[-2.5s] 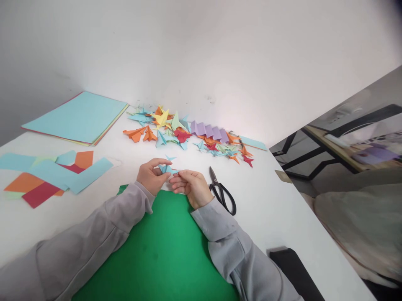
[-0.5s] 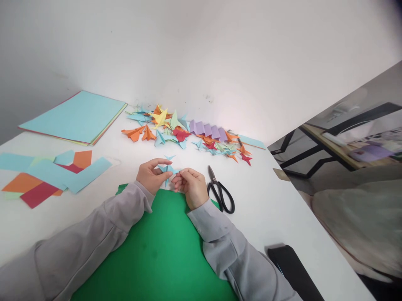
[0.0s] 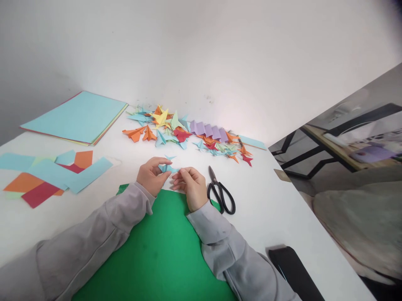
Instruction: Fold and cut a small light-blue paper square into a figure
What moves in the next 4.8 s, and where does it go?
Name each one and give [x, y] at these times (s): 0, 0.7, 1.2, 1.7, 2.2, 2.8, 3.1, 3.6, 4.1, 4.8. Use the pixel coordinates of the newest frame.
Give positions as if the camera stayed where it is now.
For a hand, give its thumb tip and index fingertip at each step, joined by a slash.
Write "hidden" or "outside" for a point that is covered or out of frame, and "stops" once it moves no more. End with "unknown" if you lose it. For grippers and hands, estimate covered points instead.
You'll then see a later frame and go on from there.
small light-blue origami figure: [165, 168] [166, 169] [165, 169] [165, 169] [165, 169] [164, 169] [165, 169] [164, 168] [165, 169] [174, 168]
left hand: [171, 172]/[171, 164] [170, 171]/[173, 165] [169, 171]/[173, 165] [169, 171]/[173, 165] [170, 171]/[173, 166] [170, 171]/[172, 165] [170, 171]/[172, 165] [169, 171]/[171, 164] [173, 172]/[173, 166] [179, 174]/[167, 146]
right hand: [180, 168]/[179, 174] [182, 167]/[180, 173] [176, 172]/[177, 176] [176, 175]/[178, 174] [175, 174]/[176, 171] [177, 171]/[174, 177] [176, 171]/[175, 177] [175, 173]/[176, 177] [176, 168]/[176, 174] [177, 168]/[177, 169]

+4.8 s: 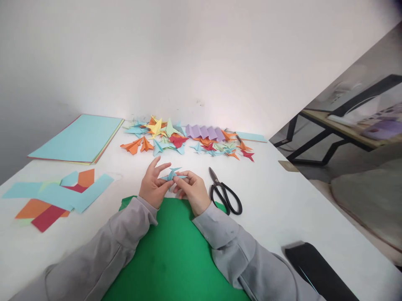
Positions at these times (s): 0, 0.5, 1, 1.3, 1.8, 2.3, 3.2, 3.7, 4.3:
small light-blue origami figure: [171, 176] [175, 177] [175, 175] [177, 175] [182, 177] stops
left hand: [176, 182]/[162, 156] [175, 179]/[172, 173] [174, 180]/[172, 173] [173, 179]/[172, 173] [178, 184]/[177, 179] [176, 183]/[175, 180] [173, 180]/[174, 179] [172, 179]/[171, 180] [175, 181]/[173, 182]
right hand: [174, 176]/[175, 176] [176, 175]/[180, 181] [176, 177]/[178, 180] [177, 177]/[178, 180] [175, 177]/[177, 186] [173, 179]/[176, 183] [172, 179]/[173, 185] [171, 180]/[173, 187] [174, 178]/[175, 182]

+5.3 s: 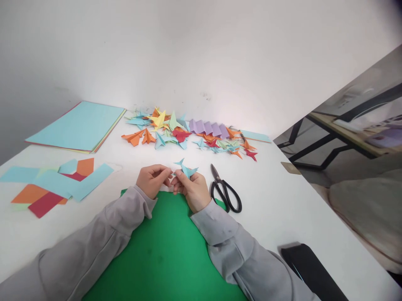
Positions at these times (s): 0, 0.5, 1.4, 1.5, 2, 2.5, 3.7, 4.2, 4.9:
left hand: [173, 170]/[173, 174] [177, 172]/[174, 178] [181, 175]/[177, 179] [181, 176]/[178, 178] [181, 176]/[176, 180] [180, 179]/[175, 181] [175, 183]/[171, 183] [178, 181]/[172, 181] [178, 179]/[172, 181]

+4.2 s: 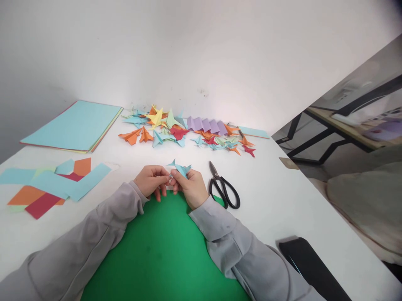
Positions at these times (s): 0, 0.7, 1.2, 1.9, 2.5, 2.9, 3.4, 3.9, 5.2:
left hand: [175, 179]/[169, 179] [175, 177]/[168, 179] [171, 178]/[169, 182] [167, 173]/[167, 176] [166, 177]/[169, 179] [171, 171]/[169, 175] [174, 175]/[171, 178] [171, 174]/[170, 176] [167, 182]/[171, 168]

